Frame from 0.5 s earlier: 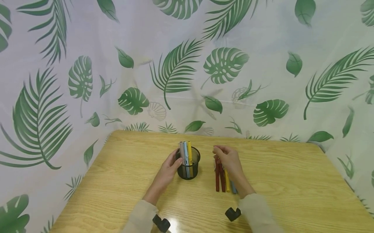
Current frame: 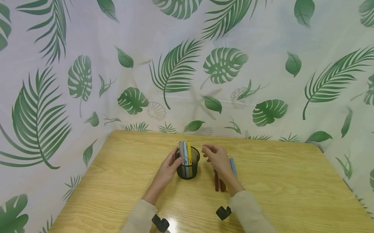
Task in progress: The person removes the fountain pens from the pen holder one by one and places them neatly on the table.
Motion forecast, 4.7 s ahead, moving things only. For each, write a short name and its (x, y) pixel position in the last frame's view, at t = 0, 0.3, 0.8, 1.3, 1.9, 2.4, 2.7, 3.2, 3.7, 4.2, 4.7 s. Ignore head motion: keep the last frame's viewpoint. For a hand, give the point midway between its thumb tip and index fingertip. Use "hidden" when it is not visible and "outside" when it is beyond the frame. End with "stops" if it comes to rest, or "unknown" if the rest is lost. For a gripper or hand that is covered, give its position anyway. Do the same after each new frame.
yellow fountain pen: (190, 158) (190, 158) (190, 158) (190, 158) (190, 158) (193, 156) (195, 154) (200, 150) (207, 148) (219, 146) (239, 149)
right hand: (207, 144) (203, 143) (197, 142) (195, 143) (194, 143) (201, 142) (203, 143) (212, 142) (219, 141) (231, 139) (249, 141)

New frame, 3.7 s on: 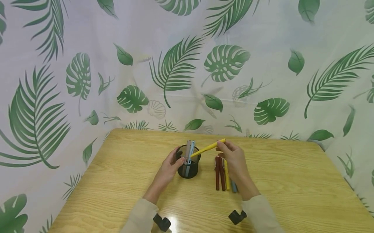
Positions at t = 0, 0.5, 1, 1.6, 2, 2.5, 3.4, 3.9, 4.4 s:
yellow fountain pen: (208, 148) (219, 146) (241, 148) (264, 154) (276, 160) (276, 164) (264, 169) (256, 172) (248, 172)
right hand: (220, 140) (232, 138) (250, 140) (272, 145) (281, 146) (278, 150) (265, 152) (257, 154) (250, 154)

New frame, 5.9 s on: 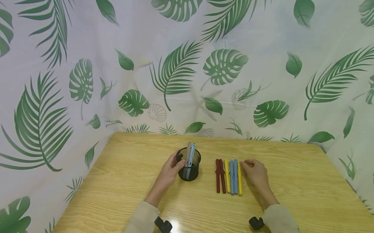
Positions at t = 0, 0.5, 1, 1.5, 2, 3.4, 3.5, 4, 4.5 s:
light blue fountain pen: (191, 161) (191, 161) (191, 161) (191, 161) (191, 161) (192, 158) (194, 156) (201, 153) (213, 148)
right hand: (243, 159) (243, 157) (233, 151) (219, 147) (206, 143) (202, 144) (204, 143) (214, 143) (227, 140)

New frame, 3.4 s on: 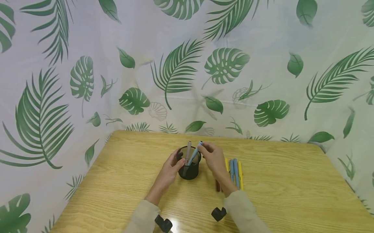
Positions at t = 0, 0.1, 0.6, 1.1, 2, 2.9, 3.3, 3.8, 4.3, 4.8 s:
light blue fountain pen: (193, 157) (194, 155) (201, 151) (213, 147) (253, 155) (274, 165) (272, 167) (267, 170) (263, 173) (258, 174)
right hand: (203, 142) (205, 142) (215, 142) (227, 139) (262, 143) (281, 150) (277, 152) (271, 153) (266, 155) (260, 156)

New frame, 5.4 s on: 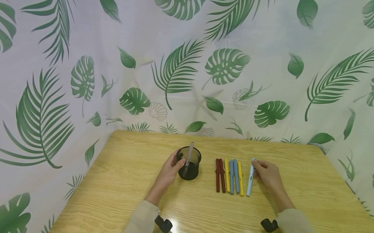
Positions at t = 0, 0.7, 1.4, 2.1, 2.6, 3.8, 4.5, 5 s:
gray fountain pen: (188, 159) (188, 159) (188, 159) (188, 159) (188, 159) (188, 159) (193, 157) (200, 153)
right hand: (253, 158) (248, 159) (250, 160) (240, 153) (224, 148) (195, 144) (199, 143) (210, 141)

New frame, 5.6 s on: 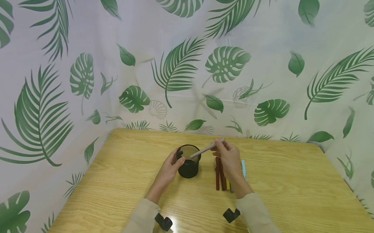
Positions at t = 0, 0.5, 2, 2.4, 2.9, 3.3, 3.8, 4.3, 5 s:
gray fountain pen: (207, 148) (218, 146) (262, 155) (269, 159) (274, 162) (272, 166) (265, 173) (260, 178) (254, 177)
right hand: (218, 140) (229, 138) (268, 144) (275, 147) (278, 150) (274, 152) (266, 158) (261, 159) (256, 159)

